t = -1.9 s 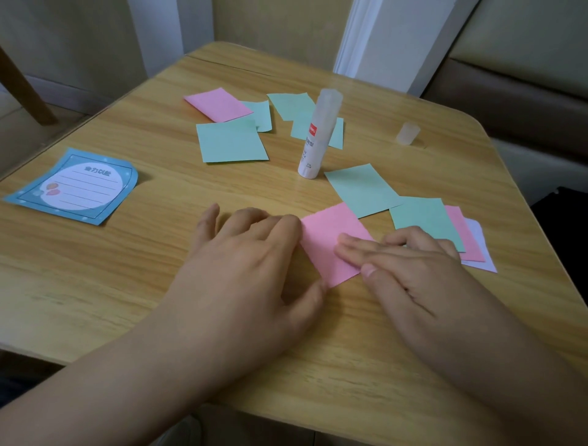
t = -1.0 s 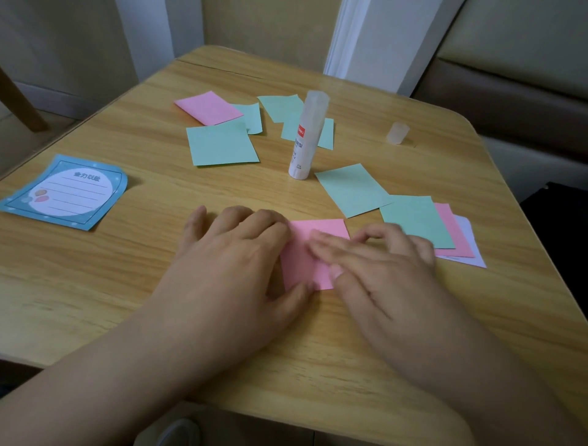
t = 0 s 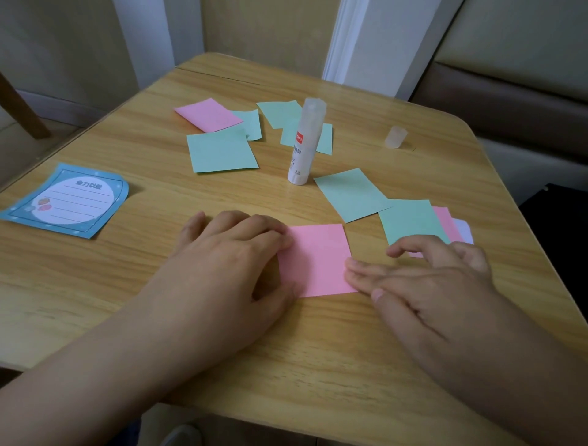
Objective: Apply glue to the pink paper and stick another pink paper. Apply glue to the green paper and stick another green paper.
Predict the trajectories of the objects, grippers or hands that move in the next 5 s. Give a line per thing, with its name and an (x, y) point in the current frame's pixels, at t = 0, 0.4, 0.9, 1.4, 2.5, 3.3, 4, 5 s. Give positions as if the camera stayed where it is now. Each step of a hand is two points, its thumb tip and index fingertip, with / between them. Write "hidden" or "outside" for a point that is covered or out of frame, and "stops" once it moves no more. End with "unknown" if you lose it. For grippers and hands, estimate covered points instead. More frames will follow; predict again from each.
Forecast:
pink paper square: (316, 260) (316, 259) (312, 263) (306, 246) (324, 267) (357, 227) (361, 220) (361, 220)
green paper square: (221, 152) (221, 152) (221, 152) (221, 152) (221, 152) (220, 147) (221, 148) (227, 199)
left hand: (301, 281)/(293, 249) (301, 282)/(290, 250) (303, 285)/(294, 218) (304, 289)/(292, 216) (304, 290)/(287, 248) (251, 203)/(234, 170) (248, 190)/(235, 169) (219, 197)/(220, 195)
right hand: (376, 288)/(333, 289) (365, 297)/(327, 301) (331, 271)/(301, 264) (307, 276)/(269, 267) (363, 275)/(323, 244) (326, 254)/(314, 211) (311, 270)/(288, 228) (276, 229)/(255, 185)

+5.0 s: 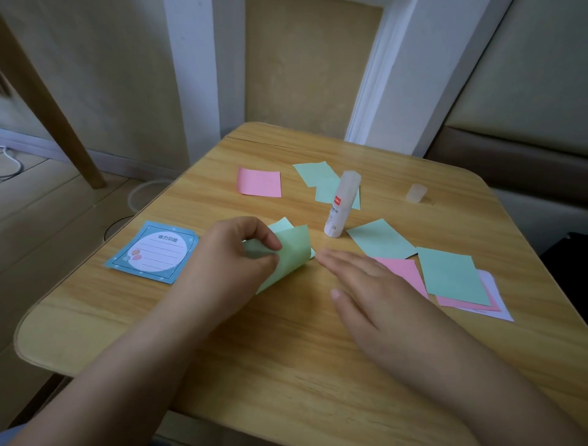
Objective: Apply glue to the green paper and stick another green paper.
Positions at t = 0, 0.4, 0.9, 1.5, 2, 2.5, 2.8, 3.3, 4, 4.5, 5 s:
green paper square: (283, 255) (278, 259) (295, 302) (335, 304) (340, 302) (339, 304) (340, 304) (340, 303) (336, 303) stops
glue stick: (342, 204) (342, 204) (342, 204) (391, 234) (336, 237) (345, 244) (370, 249) (393, 242) (324, 247) (369, 256) (372, 251)
left hand: (274, 252)/(278, 252) (260, 248)/(254, 254) (287, 283)/(295, 267) (336, 323)/(327, 307) (317, 316)/(315, 332) (315, 322)/(317, 327) (317, 323)/(315, 328) (317, 327)/(316, 334) (310, 320)/(302, 341) (312, 314)/(308, 328) (308, 334)/(301, 349)
right hand: (326, 282)/(306, 243) (318, 258)/(298, 227) (333, 222)/(357, 197) (401, 222)/(394, 234) (322, 220)/(340, 239) (330, 229)/(349, 243) (353, 236)/(373, 253) (380, 221)/(394, 244) (309, 231)/(328, 249) (359, 239)/(376, 258) (370, 226)/(381, 257)

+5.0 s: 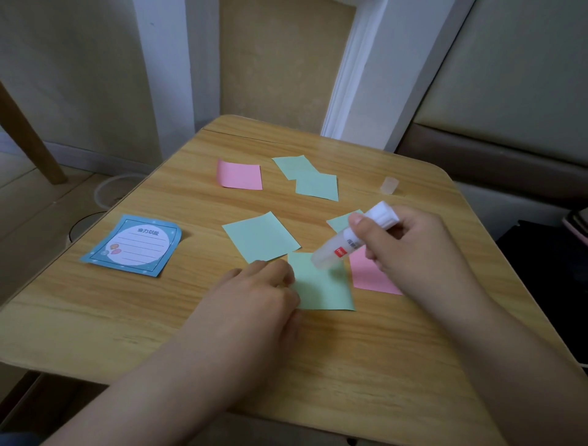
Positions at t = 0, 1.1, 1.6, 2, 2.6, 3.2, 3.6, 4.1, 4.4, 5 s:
glue stick: (354, 236) (376, 260) (368, 250) (324, 268) (386, 289) (337, 276) (335, 278) (333, 277) (334, 281) (371, 289)
left hand: (296, 316)/(289, 333) (308, 337)/(288, 326) (303, 345)/(282, 325) (300, 337)/(276, 320) (300, 339)/(275, 320) (295, 348)/(279, 315) (295, 346)/(275, 325) (294, 344)/(274, 329) (294, 342)/(274, 326) (294, 344)/(277, 323)
right hand: (352, 213)/(362, 242) (374, 240)/(385, 267) (366, 227)/(375, 255) (324, 241)/(344, 277) (387, 264)/(405, 304) (344, 248)/(342, 283) (342, 249)/(348, 286) (341, 250)/(339, 280) (340, 253)/(347, 288) (375, 263)/(384, 298)

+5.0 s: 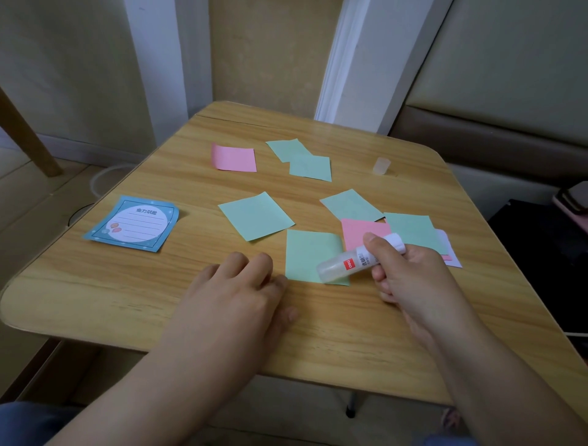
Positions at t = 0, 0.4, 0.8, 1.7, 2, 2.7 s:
green paper square: (256, 216) (256, 216) (256, 216) (263, 216) (271, 216) (263, 177)
glue stick: (361, 258) (378, 263) (383, 219) (303, 163) stops
left hand: (289, 308)/(273, 293) (290, 309)/(273, 295) (305, 283)/(291, 283) (271, 236)/(238, 194) (270, 235)/(256, 205) (279, 210)/(267, 163)
right hand: (365, 234)/(374, 266) (381, 238)/(392, 270) (393, 207)/(386, 220) (290, 176)/(301, 160) (290, 179)/(300, 161) (319, 181)/(323, 169)

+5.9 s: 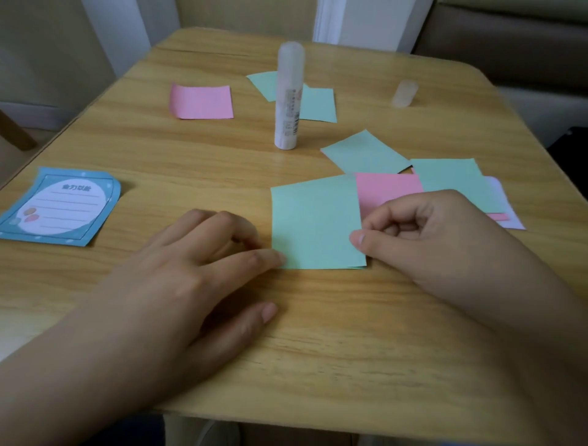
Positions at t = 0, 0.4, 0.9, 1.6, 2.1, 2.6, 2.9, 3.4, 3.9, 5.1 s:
left hand: (270, 308)/(279, 266) (263, 315)/(280, 272) (262, 315)/(279, 270) (263, 313)/(278, 267) (265, 313)/(278, 268) (268, 313)/(283, 268) (267, 312)/(282, 267) (262, 310)/(274, 266) (263, 307)/(273, 267) (297, 285)/(291, 269)
right hand: (342, 237)/(354, 250) (341, 241)/(356, 253) (343, 241)/(358, 255) (344, 239)/(356, 252) (343, 241)/(357, 253) (343, 241)/(357, 253) (344, 243)/(358, 254) (343, 242)/(357, 253) (345, 243)/(359, 254) (335, 223)/(353, 249)

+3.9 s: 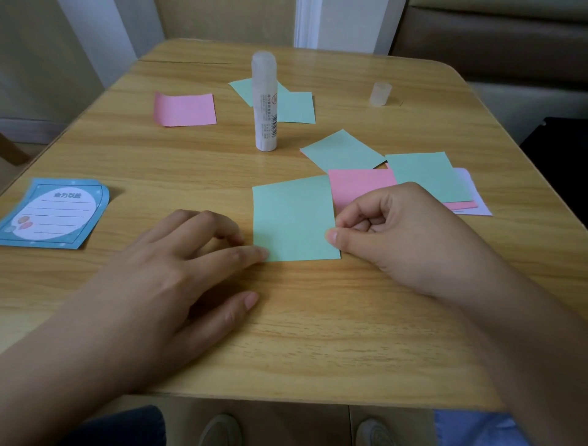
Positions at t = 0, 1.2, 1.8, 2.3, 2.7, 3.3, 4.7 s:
green paper square: (295, 220) (291, 220) (293, 220) (294, 220) (293, 221) (290, 225) (291, 208)
left hand: (246, 297)/(256, 260) (274, 274)/(272, 261) (250, 257)/(267, 256) (247, 258)/(267, 257) (246, 259)/(265, 259) (261, 256)/(263, 253) (277, 168)/(287, 187)
right hand: (322, 235)/(335, 244) (313, 217)/(330, 240) (317, 223)/(332, 240) (320, 228)/(333, 240) (320, 227)/(334, 240) (310, 241)/(276, 218) (315, 170)/(311, 174)

